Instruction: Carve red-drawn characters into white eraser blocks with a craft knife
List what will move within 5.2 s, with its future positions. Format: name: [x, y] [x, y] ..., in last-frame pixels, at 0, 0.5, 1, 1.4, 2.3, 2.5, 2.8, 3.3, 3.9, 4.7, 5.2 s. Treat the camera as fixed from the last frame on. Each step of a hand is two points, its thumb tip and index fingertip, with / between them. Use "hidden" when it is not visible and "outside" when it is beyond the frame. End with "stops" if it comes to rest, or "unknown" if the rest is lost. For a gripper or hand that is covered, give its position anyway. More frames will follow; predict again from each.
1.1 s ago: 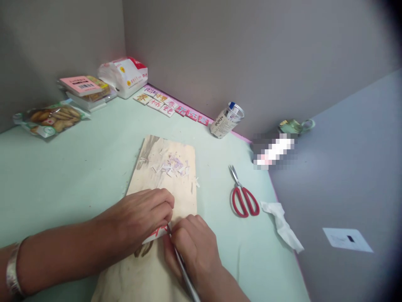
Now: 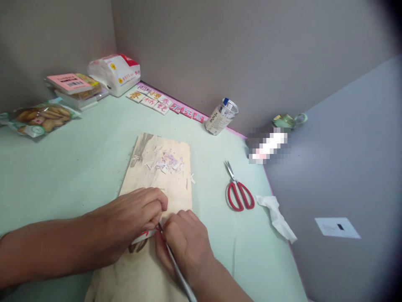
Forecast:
white eraser block with red character: [146, 234] [146, 223] [151, 217] stops
silver craft knife: [177, 267] [189, 263] [207, 240] [204, 249] [203, 255] [205, 254] [205, 254] [205, 254] [203, 258] [200, 260] [161, 233]
left hand: [145, 221]/[152, 233] [141, 224]/[160, 199] [136, 218]/[165, 202] [137, 218]/[167, 203] [141, 219]/[169, 207] [142, 220]/[167, 203] [143, 221]/[165, 203] [143, 222]/[164, 203] [145, 222]/[164, 208] [145, 221]/[164, 210] [147, 221]/[162, 204]
right hand: [165, 225]/[159, 248] [163, 227]/[167, 245] [168, 230]/[181, 230] [168, 234]/[178, 240] [166, 234]/[177, 244] [169, 231]/[179, 242] [169, 231]/[179, 243] [169, 229]/[180, 242] [167, 228]/[178, 241] [165, 228]/[174, 245] [160, 249]/[155, 266]

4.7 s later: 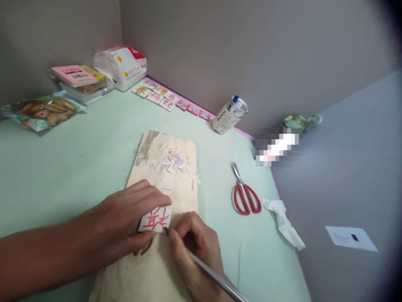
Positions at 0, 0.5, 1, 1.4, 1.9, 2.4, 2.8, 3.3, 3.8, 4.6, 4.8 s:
white eraser block with red character: [155, 218] [156, 218] [156, 219] [155, 219] [155, 218] [155, 217] [159, 213] [161, 228] [156, 217] stops
silver craft knife: [207, 268] [166, 236] [199, 266] [203, 267] [201, 268] [196, 267] [198, 267] [199, 268] [213, 268] [212, 260] [212, 262]
left hand: [150, 222]/[170, 212] [151, 222]/[168, 206] [155, 222]/[169, 213] [154, 223]/[168, 214] [154, 222]/[168, 215] [151, 221]/[164, 228] [161, 216]/[160, 229] [158, 214]/[162, 229] [155, 193]/[156, 196] [154, 221]/[166, 212] [153, 220]/[165, 213]
right hand: [171, 232]/[180, 250] [166, 254]/[160, 271] [173, 236]/[177, 259] [175, 238]/[184, 259] [174, 239]/[182, 262] [175, 236]/[176, 258] [176, 235]/[180, 258] [176, 236]/[179, 257] [178, 236]/[186, 253] [178, 232]/[185, 245] [179, 234]/[187, 246]

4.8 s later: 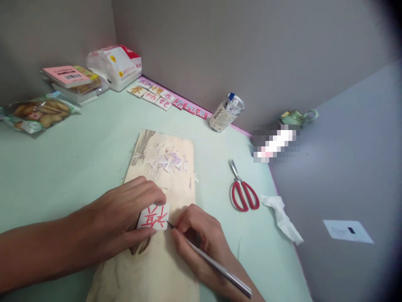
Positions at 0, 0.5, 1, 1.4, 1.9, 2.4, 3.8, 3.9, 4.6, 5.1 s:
white eraser block with red character: [153, 216] [153, 217] [153, 220] [153, 225] [154, 224] [153, 225] [155, 219] stops
silver craft knife: [210, 258] [210, 261] [211, 257] [211, 260] [166, 234] [168, 235] [211, 263] [211, 262] [212, 261] [212, 257]
left hand: [151, 219]/[162, 211] [150, 219]/[161, 212] [149, 222]/[159, 217] [149, 222]/[166, 213] [150, 226]/[164, 217] [151, 223]/[157, 231] [158, 222]/[167, 212] [159, 222]/[167, 212] [160, 222]/[165, 213] [155, 222]/[164, 214]
right hand: [177, 231]/[184, 243] [176, 232]/[184, 246] [176, 223]/[186, 241] [176, 223]/[182, 242] [169, 237]/[159, 259] [168, 240]/[164, 257] [179, 232]/[185, 250] [178, 233]/[185, 251] [178, 235]/[188, 247] [176, 231]/[186, 246]

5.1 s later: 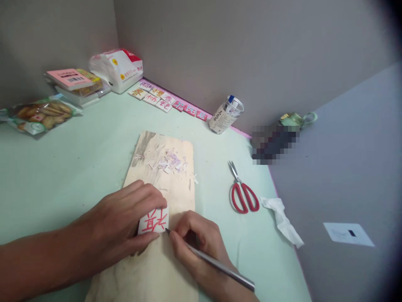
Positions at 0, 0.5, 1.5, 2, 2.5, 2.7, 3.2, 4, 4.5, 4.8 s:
white eraser block with red character: [153, 221] [150, 228] [150, 230] [150, 231] [148, 230] [150, 235] [150, 239] [150, 238] [146, 230] [146, 231]
silver craft knife: [210, 259] [211, 255] [164, 237] [180, 268] [181, 266] stops
left hand: [154, 223]/[163, 216] [136, 240]/[163, 217] [147, 237]/[155, 235] [145, 239]/[158, 229] [156, 239]/[158, 228] [152, 216]/[168, 224] [158, 213]/[156, 230] [155, 214]/[157, 229] [151, 192]/[148, 203] [140, 238]/[163, 207]
right hand: [175, 233]/[185, 247] [174, 229]/[184, 242] [162, 244]/[158, 263] [170, 232]/[163, 255] [169, 229]/[165, 254] [170, 228]/[164, 251] [170, 228]/[165, 252] [171, 227]/[166, 253] [169, 229]/[164, 254] [169, 229]/[165, 253]

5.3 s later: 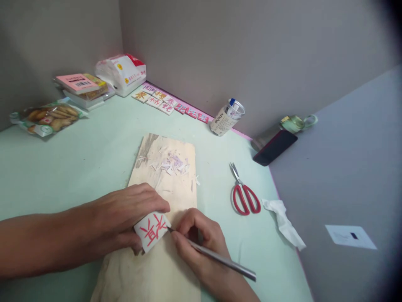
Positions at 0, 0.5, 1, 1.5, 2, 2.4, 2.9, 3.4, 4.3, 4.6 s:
silver craft knife: [212, 253] [213, 246] [212, 251] [211, 252] [211, 252] [186, 273] [198, 269] [209, 265] [209, 255] [208, 255]
left hand: [140, 232]/[168, 216] [141, 240]/[172, 210] [142, 237]/[169, 212] [141, 236]/[169, 214] [141, 239]/[169, 217] [144, 241]/[165, 225] [140, 235]/[165, 223] [144, 236]/[166, 221] [140, 253]/[166, 223] unknown
right hand: [175, 233]/[185, 246] [177, 231]/[187, 242] [176, 231]/[186, 245] [175, 235]/[186, 246] [177, 232]/[188, 247] [172, 236]/[170, 256] [161, 255]/[159, 264] [173, 232]/[181, 254] [173, 227]/[184, 246] [173, 226]/[183, 245]

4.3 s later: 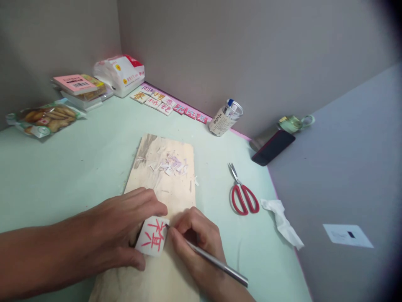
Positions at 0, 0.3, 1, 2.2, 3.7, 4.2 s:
white eraser block with red character: [153, 236] [156, 237] [162, 239] [159, 235] [153, 239] [150, 240]
silver craft knife: [207, 255] [207, 255] [206, 255] [189, 273] [215, 265] [202, 262]
right hand: [172, 228]/[182, 247] [171, 227]/[182, 245] [171, 224]/[179, 242] [170, 235]/[172, 258] [165, 258]/[190, 265] [153, 268]/[182, 268]

